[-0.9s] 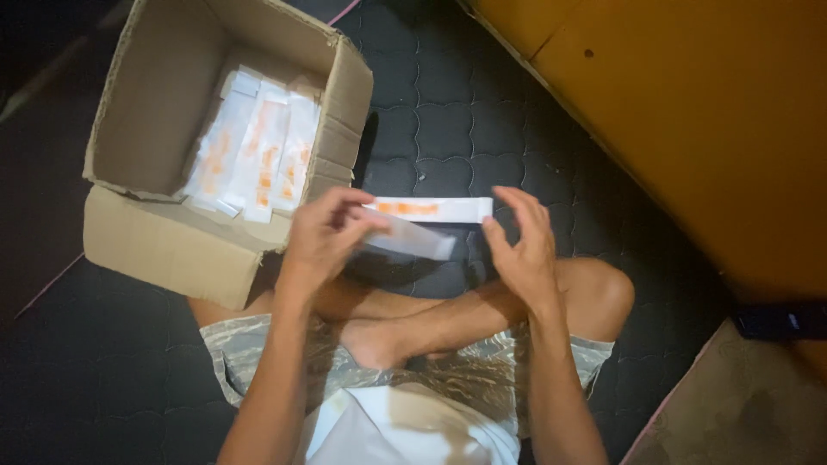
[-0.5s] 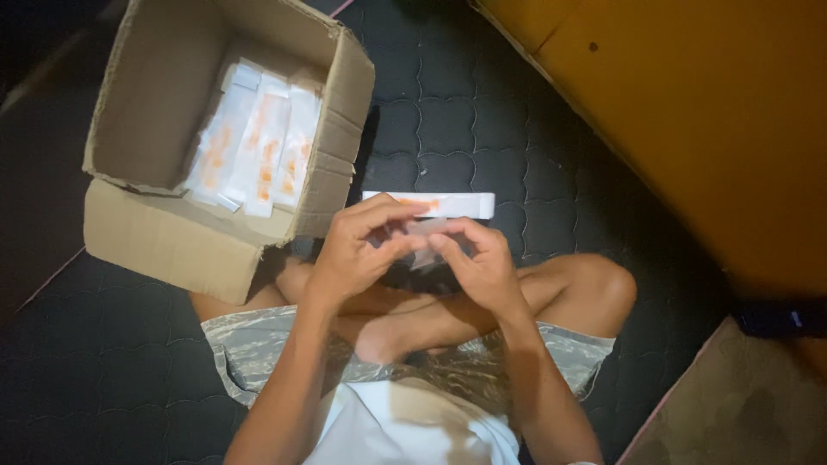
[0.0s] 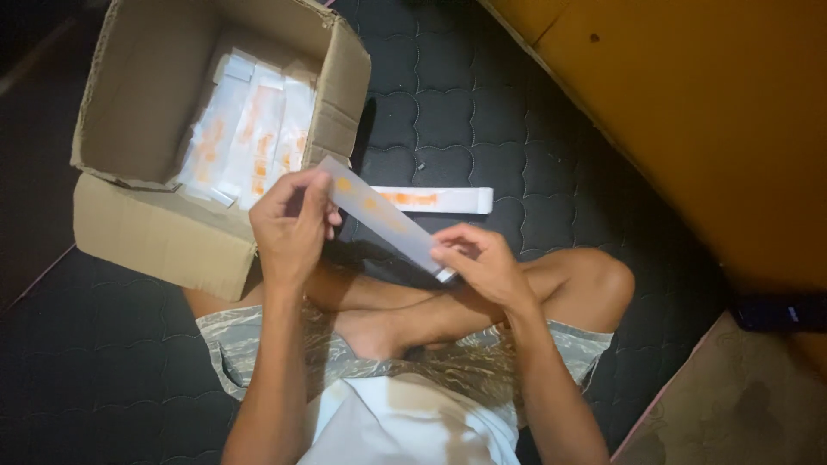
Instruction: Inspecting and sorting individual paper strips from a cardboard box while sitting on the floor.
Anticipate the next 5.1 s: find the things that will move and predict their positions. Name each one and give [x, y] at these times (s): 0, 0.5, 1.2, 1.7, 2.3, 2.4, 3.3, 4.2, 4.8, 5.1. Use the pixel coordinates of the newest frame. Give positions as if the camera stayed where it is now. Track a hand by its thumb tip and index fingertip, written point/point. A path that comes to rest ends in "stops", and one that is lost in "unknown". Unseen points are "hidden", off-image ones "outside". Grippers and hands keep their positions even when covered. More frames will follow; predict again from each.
translucent paper strip with orange print: [385, 218] [438, 194] [439, 204] [435, 202] [425, 198] stops
translucent paper strip with orange print: hidden hidden hidden hidden hidden hidden [300, 124] [425, 212] [434, 222] [432, 251]
left hand: [324, 178]/[331, 179] [373, 192]/[369, 192] [404, 210]/[416, 192] [409, 217]/[412, 196] [311, 134]/[306, 124] [258, 135]/[261, 118] [297, 173]/[291, 173] [380, 231]/[377, 204] [407, 273]/[393, 221] [433, 245]/[441, 239]
right hand: [434, 255]/[431, 239] [502, 190]/[506, 180] [460, 220]/[462, 182] [457, 220]/[451, 195] [422, 188]/[425, 143] [375, 177]/[389, 138] [329, 193]/[359, 125] [478, 199]/[476, 199] [483, 217]/[519, 181] [448, 232]/[455, 219]

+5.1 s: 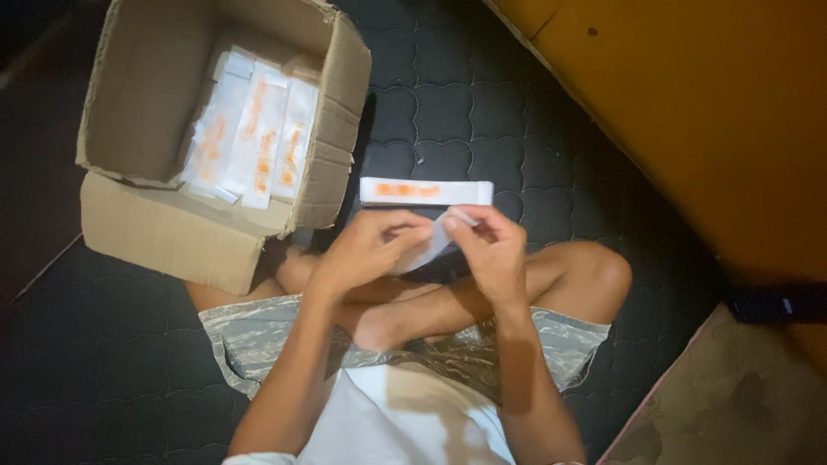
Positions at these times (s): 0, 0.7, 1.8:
translucent paper strip with orange print: [429, 242] [439, 206] [432, 211]
left hand: [431, 234]/[439, 229] [368, 201]/[373, 195] [355, 200]/[362, 194]
right hand: [446, 223]/[452, 210] [510, 199]/[516, 194] [483, 209]/[477, 193]

